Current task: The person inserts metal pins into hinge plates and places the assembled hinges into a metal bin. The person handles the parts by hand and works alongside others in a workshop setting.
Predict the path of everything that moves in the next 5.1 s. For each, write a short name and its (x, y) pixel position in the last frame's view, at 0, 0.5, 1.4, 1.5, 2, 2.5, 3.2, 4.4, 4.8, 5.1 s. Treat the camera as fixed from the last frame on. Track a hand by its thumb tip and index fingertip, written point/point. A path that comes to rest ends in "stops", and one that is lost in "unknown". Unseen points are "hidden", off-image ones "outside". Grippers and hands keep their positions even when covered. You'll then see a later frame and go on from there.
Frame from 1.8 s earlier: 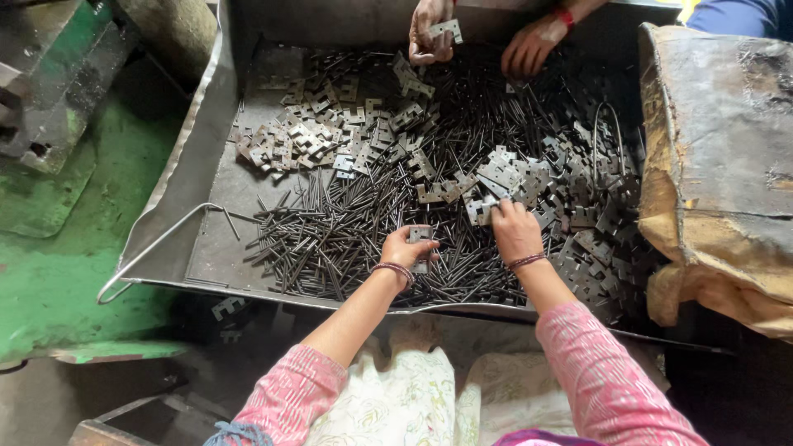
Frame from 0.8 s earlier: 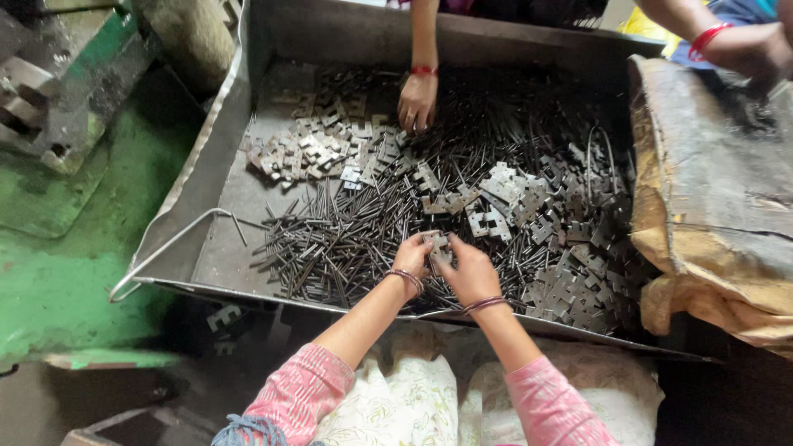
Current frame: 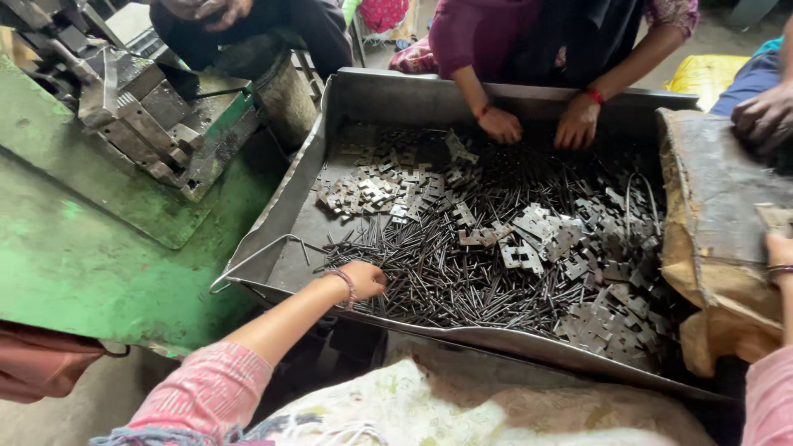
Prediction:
steel hinge: (777, 219) (771, 217) (761, 212) (760, 212) (760, 212) (760, 212) (760, 212) hidden hidden hidden
handful of hinge plates: (347, 196) (347, 196) (364, 177) (365, 175) (396, 216) (420, 252) stops
left hand: (383, 288)/(383, 281) (344, 213)/(337, 203) (372, 185)/(346, 172) (375, 186)/(349, 174) (402, 220)/(387, 198) (411, 251)/(415, 236) (438, 265)/(442, 256) (480, 271)/(480, 266) (479, 271)/(479, 267) (475, 267)/(468, 260)

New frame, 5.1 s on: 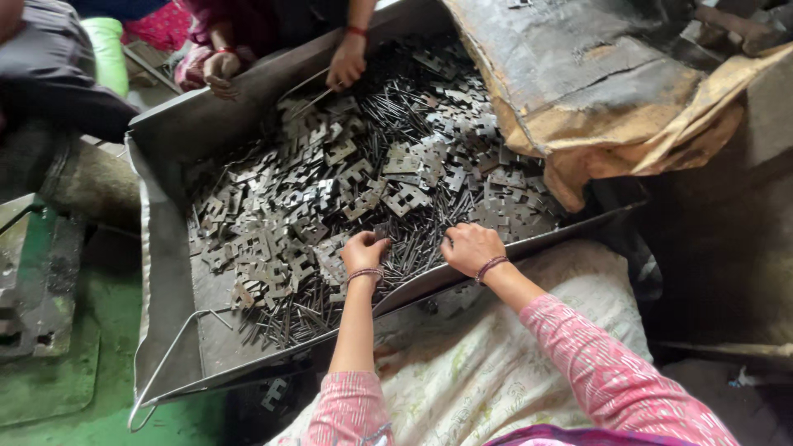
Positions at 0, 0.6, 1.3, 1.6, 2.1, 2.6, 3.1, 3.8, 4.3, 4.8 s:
steel hinge: hidden (372, 248) (368, 248) (382, 261) (380, 259) (380, 248) (375, 245) (553, 50) (586, 29) (590, 49)
notched hinge plate: hidden (424, 202) (406, 205) (392, 256) (389, 259) hidden hidden hidden hidden hidden
left hand: (386, 242)/(378, 239) (389, 255)/(376, 248) (383, 247)/(379, 240) (377, 240)/(383, 244) (362, 235)/(384, 241) (388, 243)/(389, 239) (387, 244)/(386, 243) (331, 259)/(327, 255) (359, 273)/(353, 253) (363, 273)/(356, 268)
right hand: (445, 240)/(453, 240) (427, 208)/(430, 202) (422, 201)/(421, 195) (397, 233)/(389, 235) (379, 242)/(372, 238) (387, 237)/(381, 231) (386, 262)/(385, 241) (548, 66)/(548, 42) (587, 52)/(578, 40) (433, 240)/(426, 230)

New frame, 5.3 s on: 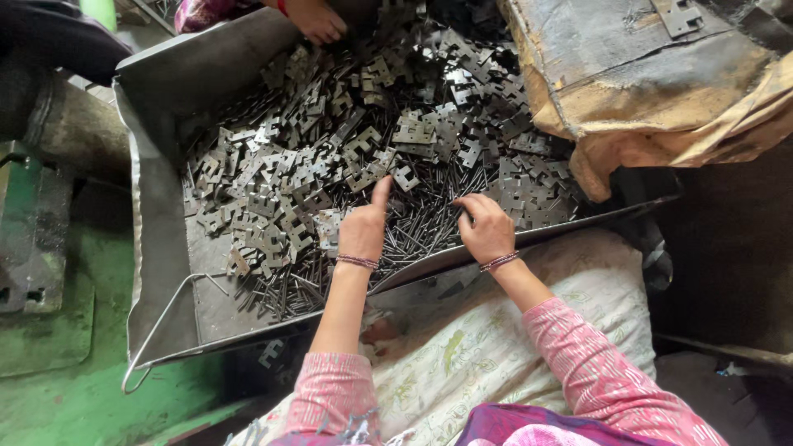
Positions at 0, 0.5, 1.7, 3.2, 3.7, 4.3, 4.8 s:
steel hinge: hidden hidden (389, 244) (367, 235) (366, 235) (372, 229) (531, 79)
left hand: (372, 218)/(380, 193) (410, 246)/(409, 245) (382, 220)/(386, 220) (361, 221)/(376, 213) (359, 218)/(377, 218) (386, 222)/(390, 216) (347, 221)/(352, 209)
right hand: (463, 213)/(456, 203) (458, 216)/(453, 204) (441, 199)/(441, 193) (378, 250)/(381, 233) (378, 244)/(383, 231) (393, 242)/(382, 217) (563, 93)/(544, 70)

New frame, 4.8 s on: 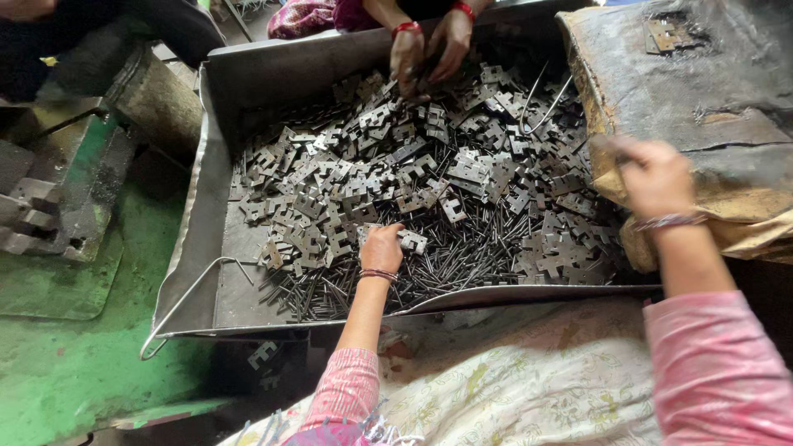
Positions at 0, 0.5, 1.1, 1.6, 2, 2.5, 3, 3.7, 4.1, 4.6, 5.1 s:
steel hinge: (610, 149) (723, 102) (754, 117) (754, 117) (754, 117) (754, 117) hidden hidden hidden hidden hidden
steel hinge: hidden hidden hidden hidden hidden hidden hidden (460, 252) (448, 240) (409, 246) (407, 247)
notched hinge plate: hidden hidden hidden hidden hidden hidden hidden hidden hidden (523, 240) (440, 241)
left hand: (395, 237)/(402, 227) (399, 237)/(409, 232) (412, 241)/(415, 241) (453, 257)/(437, 238) (436, 247)/(442, 229) (439, 246)/(442, 233) (432, 249)/(437, 229) (452, 264)/(449, 259) (447, 245)/(444, 243) (420, 260)/(411, 249) (422, 256)/(411, 241)
right hand: (632, 167)/(618, 143) (720, 120)/(747, 94) (558, 233)/(559, 210) (546, 237)/(552, 220) (551, 236)/(555, 220) (535, 263)/(537, 255) (526, 265)/(533, 253) (523, 265)/(532, 255) (522, 270)/(527, 262) (514, 245)/(521, 238) (442, 245)/(441, 236)

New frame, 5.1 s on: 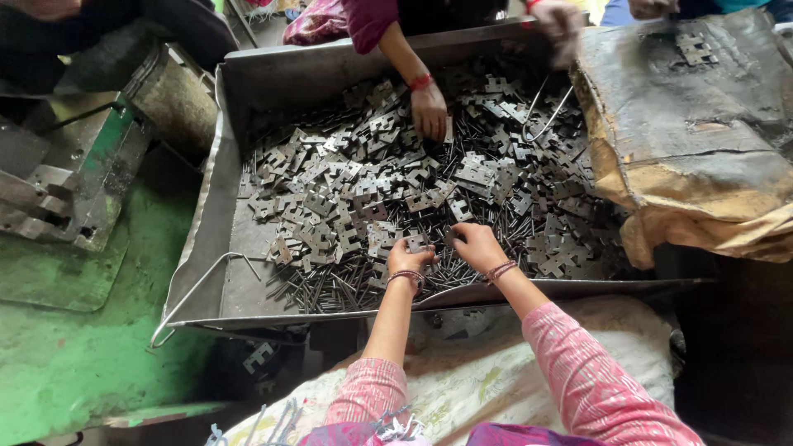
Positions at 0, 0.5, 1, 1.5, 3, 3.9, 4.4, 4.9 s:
steel hinge: (416, 244) (420, 250) (413, 244) (421, 236) (430, 236) (443, 248) (637, 140) (668, 135)
notched hinge plate: (451, 237) (427, 231) hidden hidden hidden hidden hidden hidden
left hand: (431, 252)/(421, 238) (415, 234)/(422, 233) (406, 234)/(422, 239) (425, 240)/(428, 236) (428, 239)/(425, 222) (440, 246)/(441, 231) (382, 230)/(375, 217) (403, 244)/(389, 236)
right hand: (453, 241)/(451, 233) (433, 227)/(429, 221) (429, 263)/(427, 262) (431, 254)/(433, 226) (435, 249)/(443, 223) (453, 261)/(447, 239) (635, 152)/(630, 131) unknown

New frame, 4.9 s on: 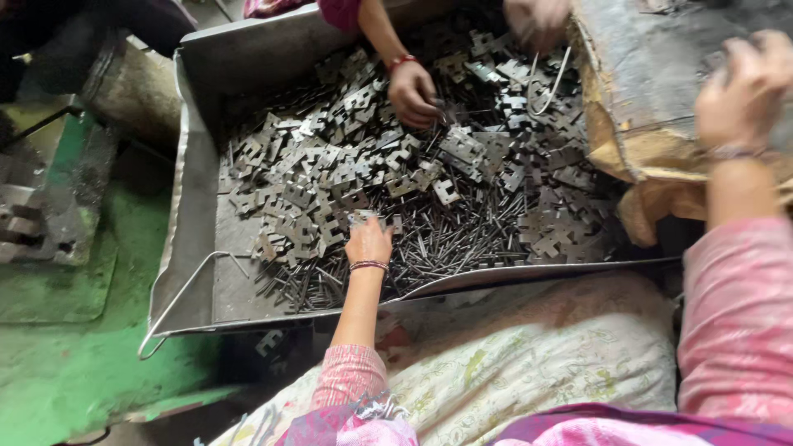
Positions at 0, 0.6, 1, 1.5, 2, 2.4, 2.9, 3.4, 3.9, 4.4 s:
steel hinge: (693, 89) (748, 77) (748, 77) hidden hidden hidden hidden hidden hidden hidden
left hand: (391, 231)/(375, 223) (383, 219)/(387, 196) (446, 236)/(446, 235) (442, 228)/(438, 228) (427, 227)/(425, 226) (448, 230)/(448, 230) (430, 224)/(430, 221) (411, 221)/(417, 213) (426, 219)/(425, 218) (415, 233)/(409, 227)

